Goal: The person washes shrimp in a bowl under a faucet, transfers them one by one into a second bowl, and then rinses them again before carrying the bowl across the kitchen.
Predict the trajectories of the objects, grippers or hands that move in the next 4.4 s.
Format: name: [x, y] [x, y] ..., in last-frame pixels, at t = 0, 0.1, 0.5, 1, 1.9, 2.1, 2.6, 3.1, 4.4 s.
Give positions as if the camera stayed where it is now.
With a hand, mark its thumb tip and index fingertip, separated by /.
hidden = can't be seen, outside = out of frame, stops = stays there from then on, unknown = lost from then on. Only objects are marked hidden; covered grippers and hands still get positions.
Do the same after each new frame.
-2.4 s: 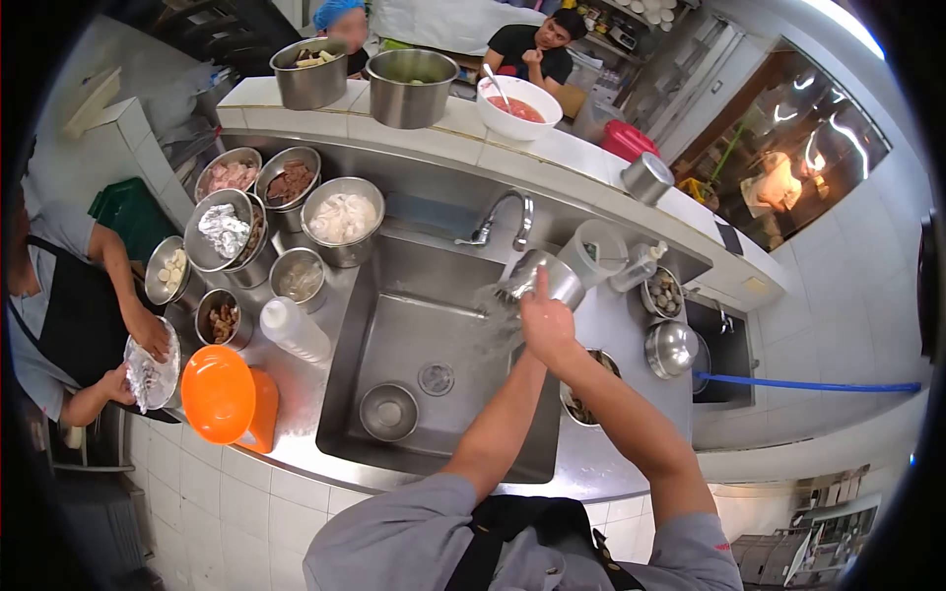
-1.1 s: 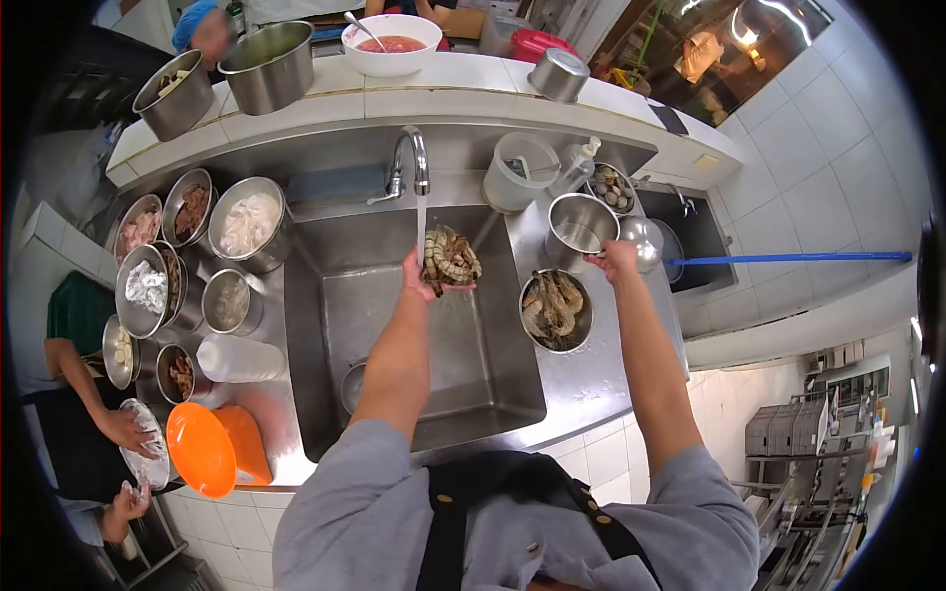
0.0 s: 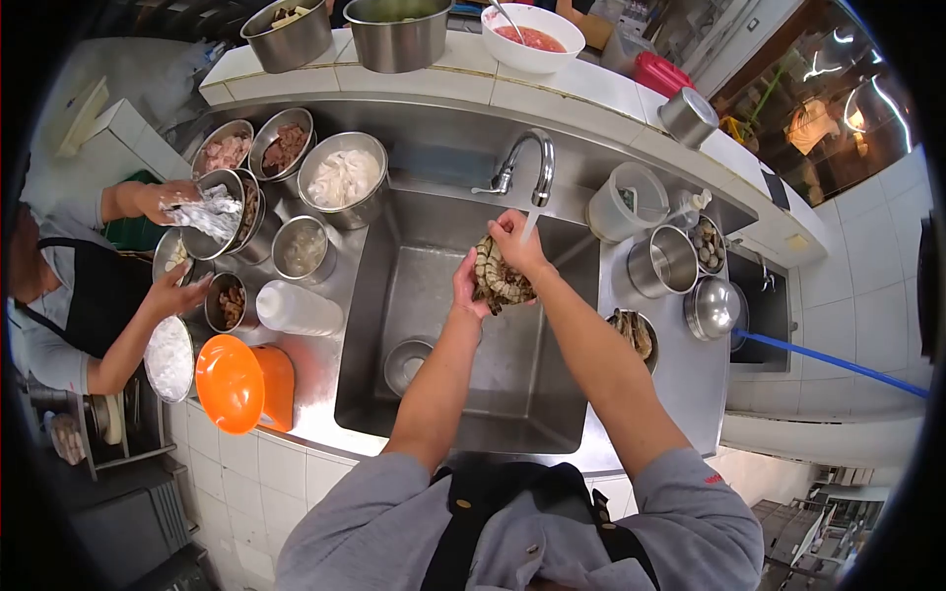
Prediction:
bunch of raw shrimp: [501, 273] [501, 275] [512, 276] [488, 257] [541, 272] [514, 275] [487, 261] [520, 268] [511, 364]
left hand: [471, 243]/[499, 237] [470, 247]/[499, 241] [502, 228]/[517, 242] [435, 258]/[419, 250] [543, 244]/[541, 244] [504, 234]/[513, 241] [470, 251]/[473, 251] [513, 257]/[510, 250] [426, 312]/[410, 294]
right hand: [489, 220]/[498, 219] [492, 219]/[496, 218] [505, 234]/[494, 247] [513, 247]/[490, 244] [547, 272]/[563, 254] [521, 263]/[537, 247] [497, 253]/[502, 244] [517, 266]/[527, 253] [514, 359]/[524, 352]

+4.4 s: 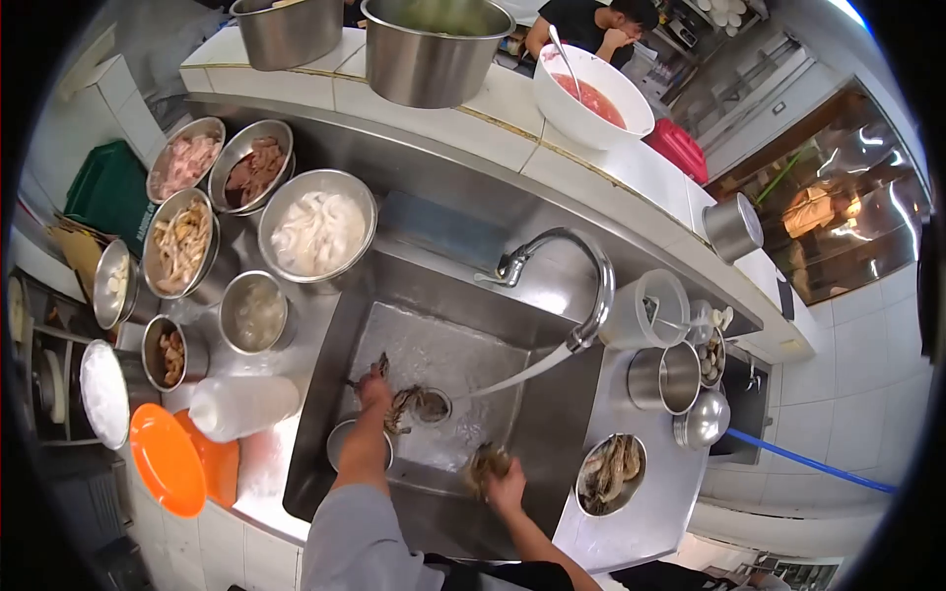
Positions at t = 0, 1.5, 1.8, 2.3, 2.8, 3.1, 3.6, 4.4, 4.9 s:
bunch of raw shrimp: [485, 467] [424, 409] [441, 400] [452, 394] [460, 380] [466, 373] [474, 400] [558, 456] [495, 485]
left hand: [393, 383]/[378, 359] [422, 408]/[420, 403] [442, 400]/[435, 392] [464, 394]/[454, 385] [470, 383]/[458, 381] [477, 373]/[459, 365] [478, 397]/[471, 385] [522, 447]/[531, 431] [492, 477]/[495, 461]
right hand: [489, 463]/[501, 456] [501, 514]/[512, 502] [491, 509]/[506, 499] [501, 509]/[515, 500] [503, 509]/[517, 501] [498, 508]/[511, 502] [504, 510]/[513, 497] [531, 530]/[537, 517] [529, 530]/[534, 524]

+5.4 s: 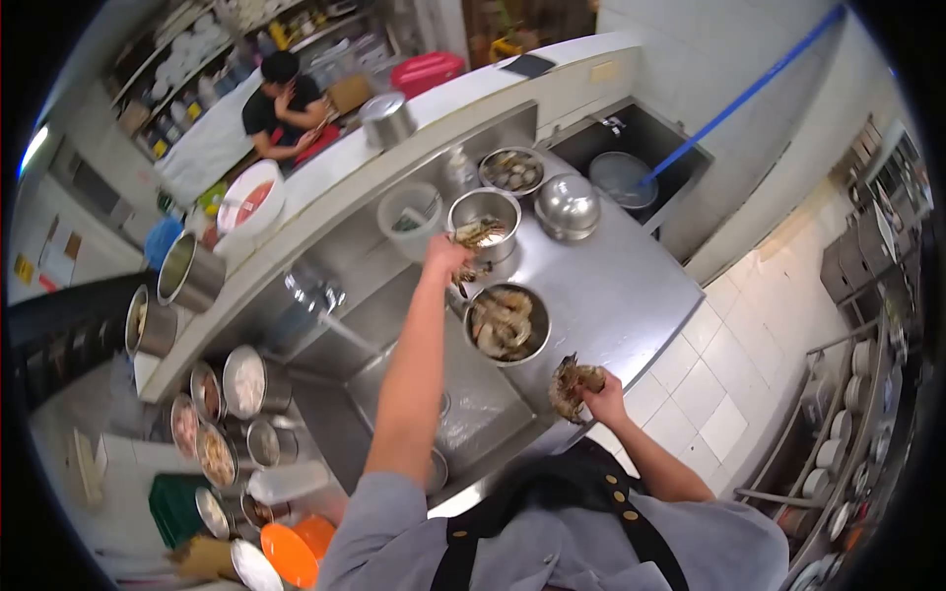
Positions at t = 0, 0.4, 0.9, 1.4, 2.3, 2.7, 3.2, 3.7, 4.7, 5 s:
bunch of raw shrimp: [473, 244] [537, 251] stops
dark striped raw shrimp: hidden hidden hidden [576, 323] [576, 323] [579, 336] [610, 366] [631, 346] stops
left hand: [478, 247]/[469, 238] [452, 273]/[441, 270] [496, 207]/[498, 204] [471, 225]/[465, 226] [587, 365]/[588, 354] [572, 361]/[572, 355] [565, 362]/[565, 354] [562, 375]/[557, 361] [575, 266]/[582, 247] [605, 304]/[615, 291]
right hand: [578, 382]/[581, 373] [595, 362]/[601, 352] [608, 328]/[619, 309] [621, 287]/[623, 283] [596, 336]/[596, 326] [580, 354]/[587, 346] [609, 356]/[609, 350] [640, 322]/[642, 314] [654, 317]/[654, 308] [644, 335]/[645, 335]

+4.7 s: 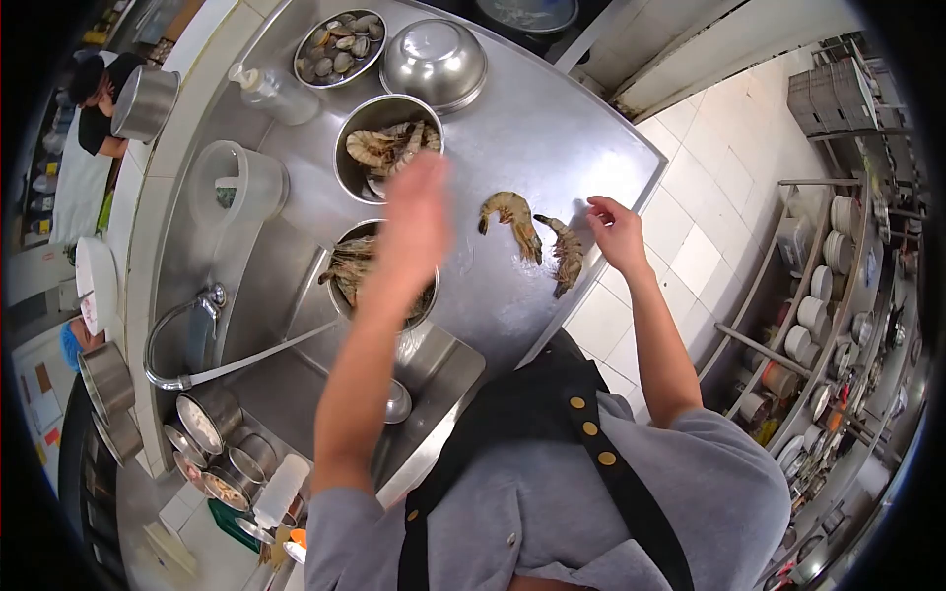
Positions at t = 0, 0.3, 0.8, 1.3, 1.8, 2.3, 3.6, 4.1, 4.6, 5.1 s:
straight-sided steel pot: [387, 148] [387, 148] [394, 146] [395, 157] [376, 162] [342, 278] [401, 302] [370, 254] [319, 150] [318, 149]
bunch of raw shrimp: [390, 149] [390, 149] [390, 149] [377, 151] [345, 180] [338, 293] [388, 332] [369, 278] [323, 164] [317, 154]
left hand: [440, 193]/[444, 159] [509, 227]/[521, 203] [316, 139]/[310, 132] [349, 190]/[342, 205] [369, 256]/[383, 280] [336, 373]/[338, 372] [350, 372]/[352, 391] [318, 326]/[323, 341] [284, 207]/[292, 203] [305, 284]/[284, 278]
right hand: [593, 212]/[591, 196] [581, 241]/[583, 239] [535, 189]/[531, 181] [406, 160]/[396, 124] [348, 198]/[348, 144] [328, 420]/[335, 409] [389, 350]/[366, 336] [485, 346]/[485, 314] [297, 244]/[313, 188] [567, 249]/[577, 224]

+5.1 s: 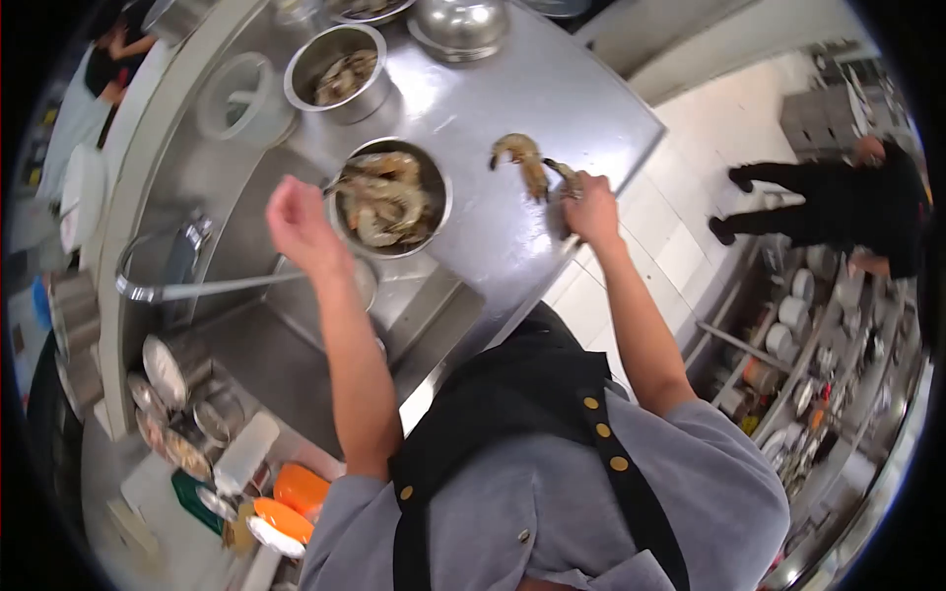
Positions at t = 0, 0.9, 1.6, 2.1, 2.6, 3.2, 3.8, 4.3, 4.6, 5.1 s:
steel bowl of shrimp: [389, 197] [375, 218] [239, 296] [248, 309] [266, 274] [252, 281] [283, 282] [276, 294] [284, 287] [287, 279]
left hand: [314, 184]/[291, 177] [336, 232]/[336, 218] [234, 324]/[230, 321] [230, 340]/[228, 338] [231, 263]/[226, 255] [236, 280]/[216, 270] [184, 259]/[182, 260] [208, 279]/[201, 272] [282, 210]/[273, 209] [287, 207]/[285, 205]
right hand: [574, 192]/[584, 171] [394, 217]/[375, 183] [173, 282]/[178, 274] [221, 282]/[222, 262] [283, 281]/[265, 255] [276, 291]/[262, 265] [307, 294]/[302, 263] [303, 301]/[291, 269] [318, 292]/[309, 260] [315, 278]/[312, 251]

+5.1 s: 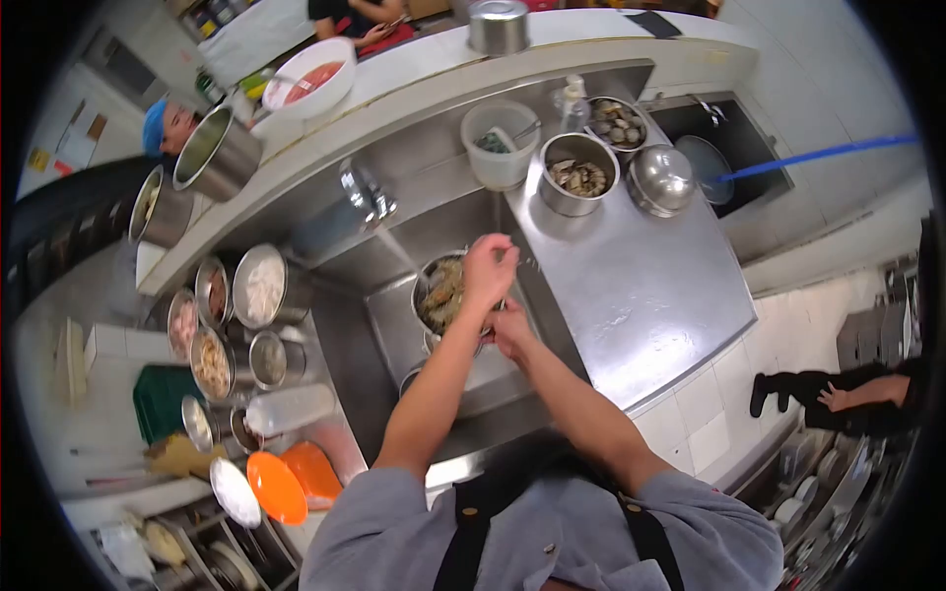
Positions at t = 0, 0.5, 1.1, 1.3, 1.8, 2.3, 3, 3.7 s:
steel bowl of shrimp: [451, 295] [418, 272] [454, 304] [461, 301] [415, 314] [440, 299] [460, 329] [456, 334]
left hand: [511, 243]/[508, 241] [353, 257]/[353, 251] [465, 288]/[444, 258] [487, 298]/[454, 268] unknown
right hand: [480, 309]/[485, 288] [451, 290]/[450, 261] [485, 321]/[481, 294] [495, 303]/[491, 270] [411, 328]/[396, 291] [457, 314]/[447, 304] [462, 348]/[440, 318] [479, 344]/[468, 304]

